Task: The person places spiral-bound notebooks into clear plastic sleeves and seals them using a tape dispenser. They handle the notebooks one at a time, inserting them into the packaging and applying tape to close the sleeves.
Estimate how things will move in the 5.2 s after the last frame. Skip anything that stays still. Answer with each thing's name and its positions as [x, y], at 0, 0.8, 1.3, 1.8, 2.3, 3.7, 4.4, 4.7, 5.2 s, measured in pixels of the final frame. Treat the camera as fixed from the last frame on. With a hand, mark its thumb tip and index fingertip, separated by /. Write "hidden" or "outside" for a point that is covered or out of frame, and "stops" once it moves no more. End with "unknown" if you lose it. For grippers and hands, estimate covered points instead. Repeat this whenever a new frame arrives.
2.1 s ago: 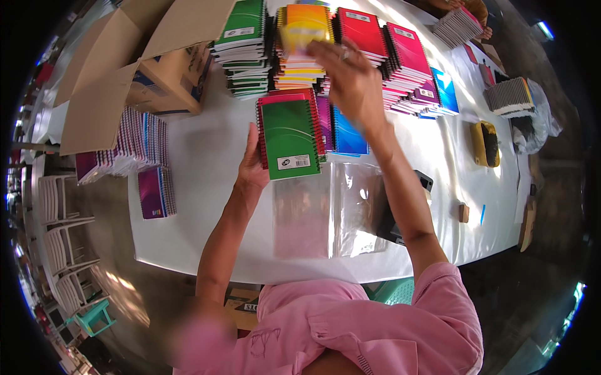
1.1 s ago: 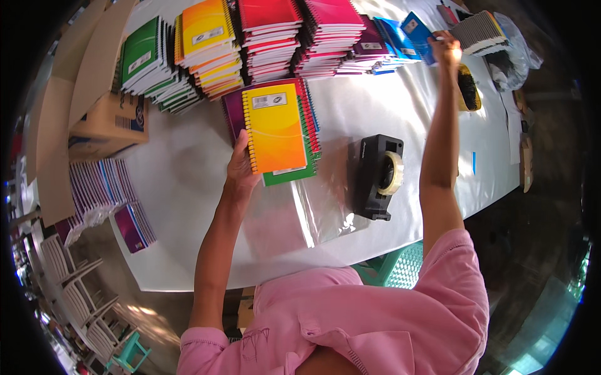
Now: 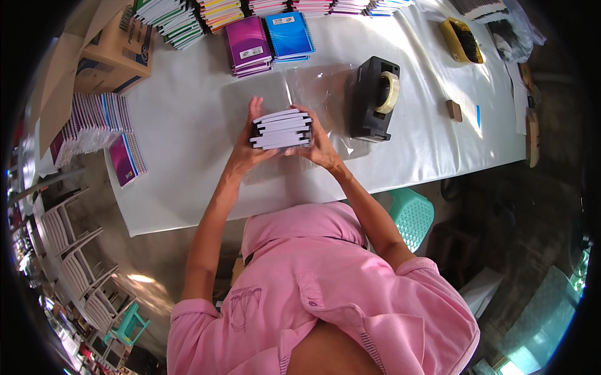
stack of assorted spiral notebooks: [282, 130] [293, 114] [296, 114] [297, 113] [299, 113] [297, 118] stops
clear plastic sleeve: [327, 108] [327, 108] [327, 108] [319, 123] [323, 127] [300, 119] [293, 123] [293, 124] [272, 139]
blue spiral notebook: [298, 113] [294, 115] [297, 114] [298, 114] [300, 113] [297, 118] [297, 120] [297, 118] [291, 123]
left hand: [280, 149]/[256, 94] [285, 115]/[270, 102] [285, 111]/[273, 105] [285, 120]/[271, 109] [286, 121]/[270, 105] [295, 112]/[272, 103] [289, 118]/[270, 103] [290, 118]/[270, 105] [264, 130]/[259, 114]
right hand: [283, 156]/[295, 107] [296, 120]/[301, 97] [314, 113]/[324, 103] [340, 130]/[346, 120] [335, 124]/[353, 114] [324, 145]/[303, 132] [321, 113]/[298, 98] [321, 117]/[307, 106] [310, 133]/[301, 124]

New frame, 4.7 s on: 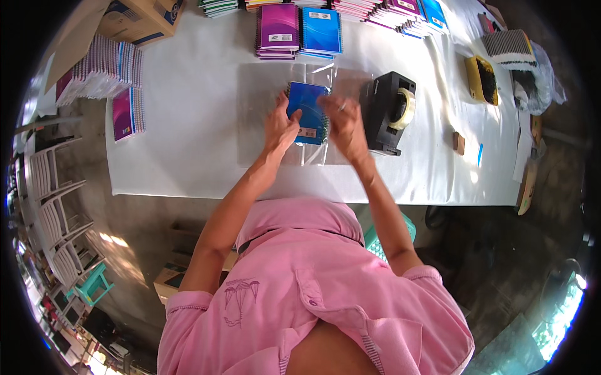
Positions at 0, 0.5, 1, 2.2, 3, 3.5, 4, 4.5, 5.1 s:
clear plastic sleeve: [309, 114] [303, 112] [296, 106] [307, 114] [310, 120] [308, 126] [308, 126] [311, 125] [313, 118]
left hand: [300, 111]/[283, 93] [271, 116]/[269, 100] [283, 151]/[285, 128] [301, 110]/[322, 110] [311, 109]/[334, 106] [310, 104]/[353, 84] [307, 103]/[349, 76] [312, 103]/[353, 73] [312, 94]/[321, 60]
right hand: [331, 117]/[321, 103] [316, 130]/[310, 119] [306, 128]/[309, 125] [311, 146]/[305, 132] [324, 142]/[311, 127] [395, 150]/[399, 148] [388, 161]/[384, 159] [312, 118]/[319, 112] [313, 119]/[329, 113]

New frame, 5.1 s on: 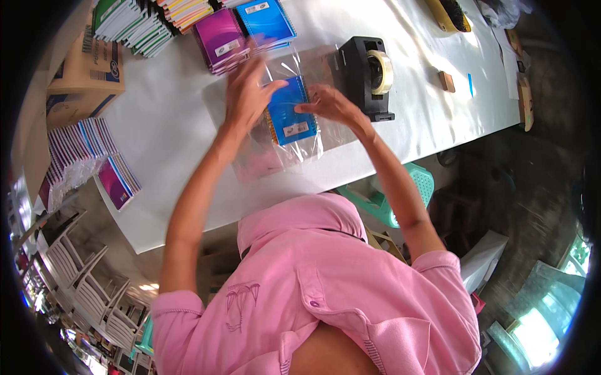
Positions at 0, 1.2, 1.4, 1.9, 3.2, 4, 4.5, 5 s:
stack of assorted spiral notebooks: [290, 111] [284, 101] [279, 99] [277, 102] [279, 101] [280, 101] [280, 102] [288, 103]
clear plastic sleeve: [292, 112] [284, 106] [279, 103] [278, 108] [279, 94] [280, 108] [279, 109] [287, 108]
left hand: [281, 89]/[274, 53] [274, 125]/[254, 90] [269, 125]/[247, 94] [266, 126]/[276, 103] [271, 101]/[278, 83] [258, 120]/[283, 87] [261, 120]/[283, 88] [275, 120]/[287, 85]
right hand: [292, 113]/[305, 100] [289, 125]/[296, 81] [295, 125]/[304, 81] [294, 129]/[297, 96] [287, 94]/[282, 85] [387, 107]/[381, 108] [356, 124]/[355, 130] [292, 116]/[294, 133]

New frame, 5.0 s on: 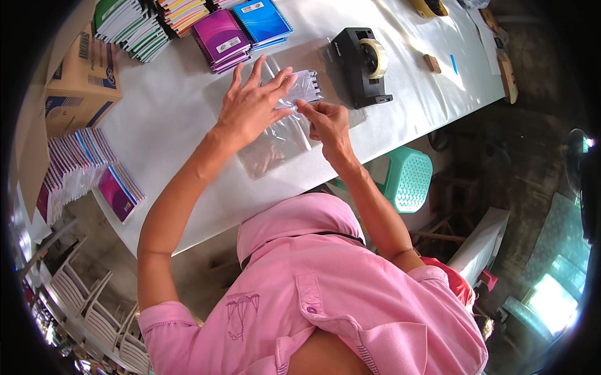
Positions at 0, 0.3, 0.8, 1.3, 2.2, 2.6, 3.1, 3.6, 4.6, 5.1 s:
clear plastic sleeve: [294, 95] [288, 96] [292, 87] [292, 85] [286, 94] [286, 92] [284, 92] [289, 89] [285, 84] [285, 83]
left hand: [284, 107]/[292, 73] [295, 94]/[299, 60] [262, 121]/[231, 73] [264, 71]/[251, 54] [268, 118]/[274, 92] [269, 121]/[266, 90] [274, 111]/[284, 89] [277, 110]/[287, 93] [278, 90]/[286, 69] [274, 95]/[285, 80]
right hand: [300, 102]/[302, 119] [288, 108]/[292, 124] [288, 110]/[299, 73] [318, 88]/[310, 86] [298, 120]/[293, 84] [315, 118]/[303, 83] [296, 115]/[288, 87] [293, 108]/[296, 88] [290, 95]/[298, 85] [292, 92]/[287, 81]

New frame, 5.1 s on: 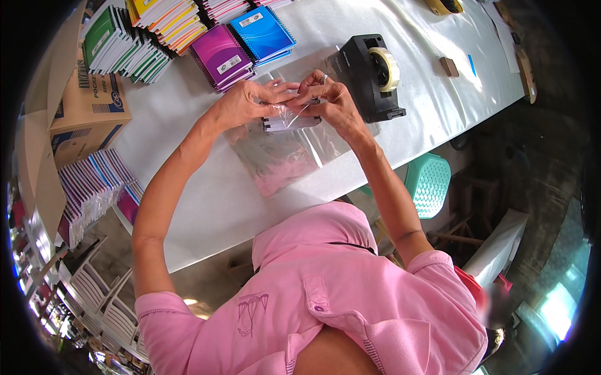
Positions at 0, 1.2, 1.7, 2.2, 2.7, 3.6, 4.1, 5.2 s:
stack of assorted spiral notebooks: [290, 112] [292, 112] [296, 115] [296, 114] [300, 139] [133, 213] stops
clear plastic sleeve: [290, 106] [292, 112] [296, 115] [296, 114] [300, 139] [133, 213] stops
stack of assorted spiral notebooks: hidden hidden hidden hidden hidden hidden outside [225, 95]
left hand: [280, 119]/[291, 101] [271, 130]/[295, 103] [276, 131]/[298, 103] [291, 135]/[296, 86] [287, 152]/[294, 123] [118, 221]/[106, 218] [199, 124]/[185, 100] [183, 99]/[217, 78]
right hand: [298, 115]/[292, 104] [399, 125]/[400, 125] [290, 135]/[296, 146] [292, 132]/[294, 143] [324, 123]/[312, 132] [157, 185]/[153, 169] outside [269, 37]/[279, 34]

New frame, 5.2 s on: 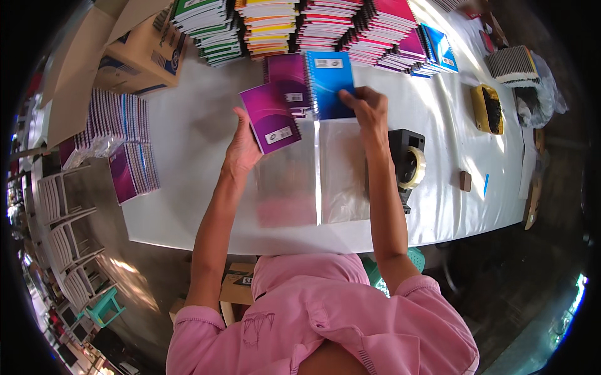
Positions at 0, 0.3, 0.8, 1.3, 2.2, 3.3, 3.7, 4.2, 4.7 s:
stack of assorted spiral notebooks: [270, 118] [259, 115] [261, 111] [240, 100] [278, 85] [305, 93] [278, 115] [290, 138] [250, 130]
blue spiral notebook: [332, 84] [257, 115] [231, 95] [210, 92] hidden hidden hidden hidden hidden
purple spiral notebook: [288, 79] [288, 79] [263, 112] [237, 101] [289, 122] [326, 127] [271, 156] hidden hidden
green spiral notebook: outside outside outside [199, 9] [239, 66] hidden hidden hidden hidden
yellow spiral notebook: outside outside outside outside [272, 78] [262, 127] [259, 144] hidden hidden
red spiral notebook: outside outside outside outside outside [290, 57] [251, 93] [237, 94] [222, 95]
pink spiral notebook: outside outside outside outside outside [317, 72] [282, 113] [307, 144] [270, 130]
blue spiral notebook: hidden [330, 86] [330, 86] [330, 86] [330, 86] [330, 86] [334, 84] [276, 143] [240, 136]
left hand: [238, 105]/[274, 101] [242, 107]/[256, 101] [233, 100]/[248, 94] [190, 84]/[224, 80] [247, 69]/[267, 66] [273, 65]/[302, 65] [245, 102]/[262, 97] [233, 109]/[274, 103] [205, 119]/[244, 111]
right hand: [338, 93]/[346, 93] [296, 86]/[316, 82] [256, 84]/[266, 68] outside [296, 57]/[288, 43] [360, 55]/[348, 50] [344, 83]/[358, 74] [264, 104]/[252, 100] [277, 74]/[265, 77]

